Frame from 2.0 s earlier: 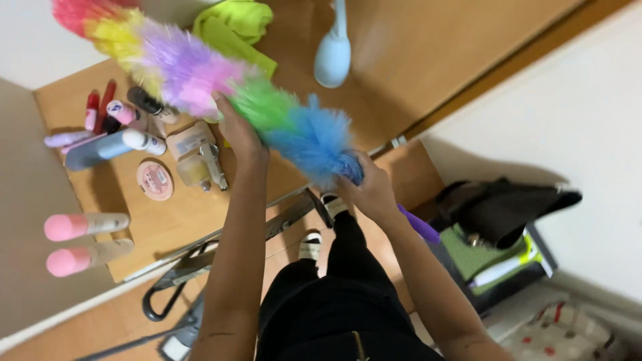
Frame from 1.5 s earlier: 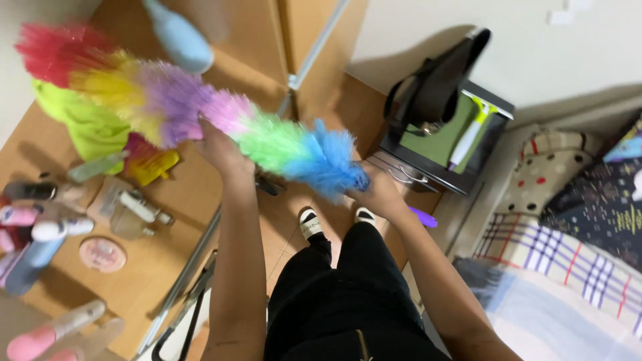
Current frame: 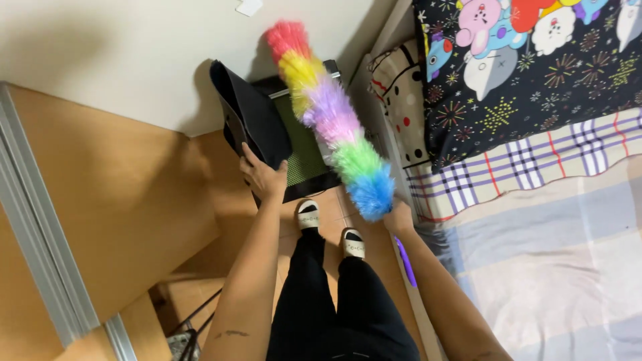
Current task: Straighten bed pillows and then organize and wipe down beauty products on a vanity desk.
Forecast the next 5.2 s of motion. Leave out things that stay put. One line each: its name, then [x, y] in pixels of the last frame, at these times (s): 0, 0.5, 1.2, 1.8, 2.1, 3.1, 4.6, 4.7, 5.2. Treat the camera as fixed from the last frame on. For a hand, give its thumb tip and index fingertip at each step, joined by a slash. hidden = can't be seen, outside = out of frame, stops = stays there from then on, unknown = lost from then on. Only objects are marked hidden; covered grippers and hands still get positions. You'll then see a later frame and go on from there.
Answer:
rainbow feather duster: [339, 130] [305, 91] [287, 73] [288, 65] outside stops
black handbag: [251, 120] [262, 121] [271, 100] [266, 90] [267, 92] [208, 81] stops
left hand: [281, 162]/[242, 145] [271, 169]/[265, 157] [290, 142]/[281, 131] [295, 135]/[272, 126] [290, 136]/[259, 128] [66, 334]/[25, 348] outside outside outside
right hand: [386, 209]/[386, 201] [369, 151]/[369, 144] [351, 98]/[348, 93] [345, 108]/[352, 79] [344, 104]/[351, 73] [106, 317]/[36, 288] outside outside outside

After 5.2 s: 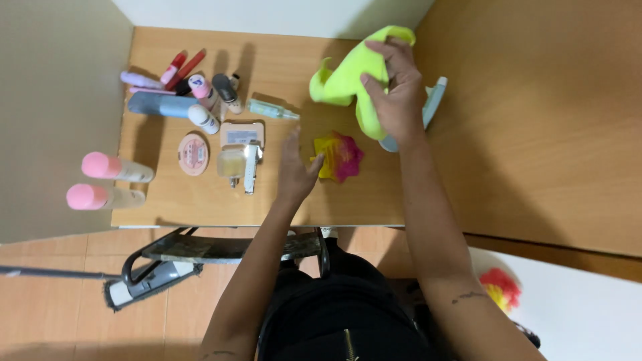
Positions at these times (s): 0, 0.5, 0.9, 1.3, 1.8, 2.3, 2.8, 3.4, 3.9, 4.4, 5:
neon yellow cloth: [359, 76] [344, 106] [341, 103] [319, 82] [324, 107] [316, 116] [314, 105] [315, 105] [319, 81] [325, 44] [347, 78]
left hand: [322, 157]/[303, 132] [337, 135]/[340, 120] [333, 101]/[333, 102] [264, 35]/[272, 37] [245, 98]/[252, 99] [239, 111]/[252, 88] [266, 116]/[267, 80] [304, 92]/[313, 75] [285, 63]/[289, 43] [271, 5]/outside [341, 66]/[325, 68]
right hand: [364, 74]/[370, 40] [366, 128]/[378, 112] [330, 159]/[351, 126] [385, 134]/[389, 130] [404, 114]/[421, 100] [403, 124]/[388, 120] [355, 113]/[372, 68] [325, 104]/[316, 78] [355, 51]/[338, 34] outside [381, 36]/[374, 24]

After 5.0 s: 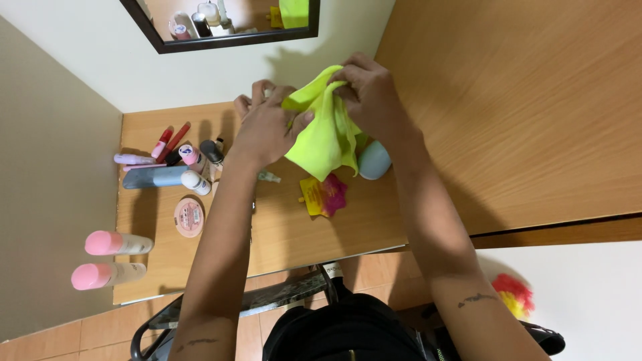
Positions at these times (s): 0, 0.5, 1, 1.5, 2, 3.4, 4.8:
neon yellow cloth: [323, 125] [312, 120] [299, 114] [293, 136] [254, 135] [301, 163] [320, 124]
pink and yellow leaf-shaped dish: [323, 196] [323, 196] [323, 196] [323, 196] [301, 185] [336, 110] [336, 110]
left hand: [312, 115]/[300, 119] [279, 119]/[251, 116] [251, 77]/[237, 57] [292, 98]/[296, 89] [246, 83]/[244, 71] [317, 114]/[319, 111] [259, 52]/[258, 44]
right hand: [341, 88]/[333, 80] [360, 88]/[359, 77] [387, 77]/[384, 64] [307, 151]/[318, 77] [302, 226]/[293, 201] [331, 159]/[312, 132] [386, 59]/[391, 58]

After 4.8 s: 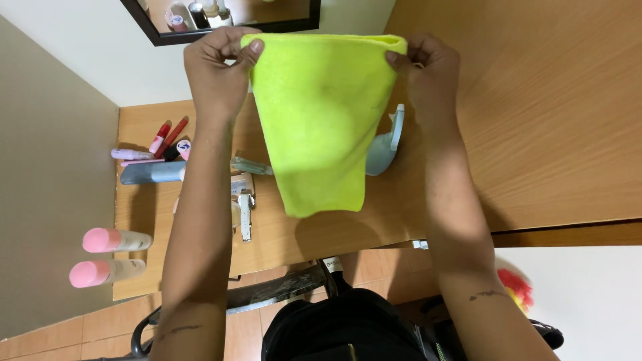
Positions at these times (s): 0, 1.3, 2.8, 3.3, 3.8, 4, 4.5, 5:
neon yellow cloth: [321, 118] [320, 199] [331, 201] [347, 194] [331, 182] [327, 182] [309, 187] [286, 191]
light blue spray bottle: [385, 146] [385, 146] [409, 246] [411, 284] [403, 286] [402, 277] [395, 274] [383, 259]
small pale green bottle: [251, 166] [263, 158] [251, 158] stops
left hand: [258, 42]/[257, 34] [289, 176]/[273, 154] [319, 214]/[318, 191] [316, 207]/[334, 178] [300, 198]/[322, 167] [296, 201]/[316, 168] [280, 205]/[295, 172] [260, 211]/[269, 177]
right hand: [389, 51]/[395, 50] [357, 187]/[368, 169] [402, 235]/[403, 206] [396, 273]/[394, 239] [389, 279]/[378, 252] [387, 271]/[380, 243] [381, 263]/[371, 241] [370, 255]/[356, 235]

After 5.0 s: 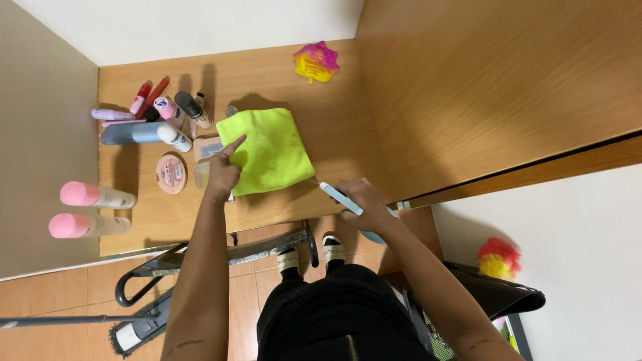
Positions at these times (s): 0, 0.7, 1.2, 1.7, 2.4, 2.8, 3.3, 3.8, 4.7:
neon yellow cloth: [266, 150] [254, 154] [276, 160] [260, 172] [223, 156] [249, 136] [210, 147] [214, 152] [216, 152]
light blue spray bottle: [359, 215] [356, 150] [349, 154] stops
white roll-on deodorant bottle: [175, 137] [175, 137] [175, 137] [175, 137] [173, 144] [209, 151] [248, 165] [255, 178] hidden
left hand: [239, 171]/[247, 136] [230, 156]/[245, 132] [239, 164]/[242, 144] [246, 175]/[228, 149] [167, 147]/[138, 138] [178, 150]/[166, 139] [231, 169]/[235, 174] [210, 157]/[223, 171] [207, 160]/[219, 175]
right hand: [348, 212]/[335, 193] [348, 137]/[380, 114] [301, 157]/[277, 169] [264, 162]/[255, 157] [233, 151]/[231, 137] [240, 158]/[239, 146] [218, 138]/[212, 136] [216, 152]/[209, 146] [215, 126]/[208, 134]

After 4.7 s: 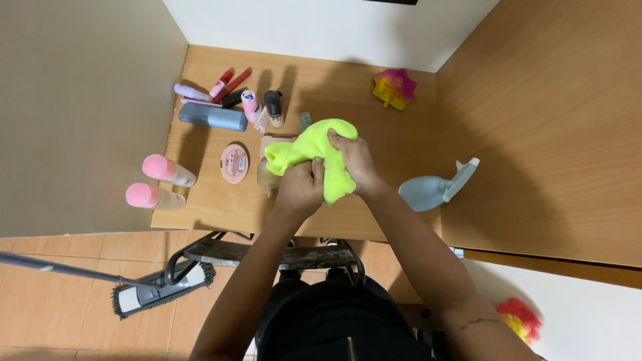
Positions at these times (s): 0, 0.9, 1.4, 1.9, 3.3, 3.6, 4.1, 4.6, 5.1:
neon yellow cloth: [319, 152] [308, 130] [297, 144] [311, 169] [368, 154] [343, 162] [370, 149] stops
white roll-on deodorant bottle: hidden hidden [273, 155] [309, 181] [322, 154] [299, 130] [328, 143] stops
black metal-framed chair: [281, 257] [281, 257] [281, 257] [281, 257] [281, 257] [281, 257] [281, 257] [281, 257] [263, 245]
left hand: [320, 159]/[320, 175] [297, 145]/[296, 148] [255, 162]/[272, 175] [307, 188]/[307, 191] [305, 142]/[314, 133] [320, 122]/[315, 126] [346, 141]/[329, 129] [343, 150]/[313, 126] [281, 263]/[276, 246]
right hand: [331, 130]/[320, 135] [305, 155]/[304, 143] [291, 165]/[286, 157] [317, 174]/[309, 172] [368, 168]/[351, 161] [345, 181]/[343, 178] [374, 151]/[370, 148] [368, 185]/[366, 181] [310, 264]/[307, 248]

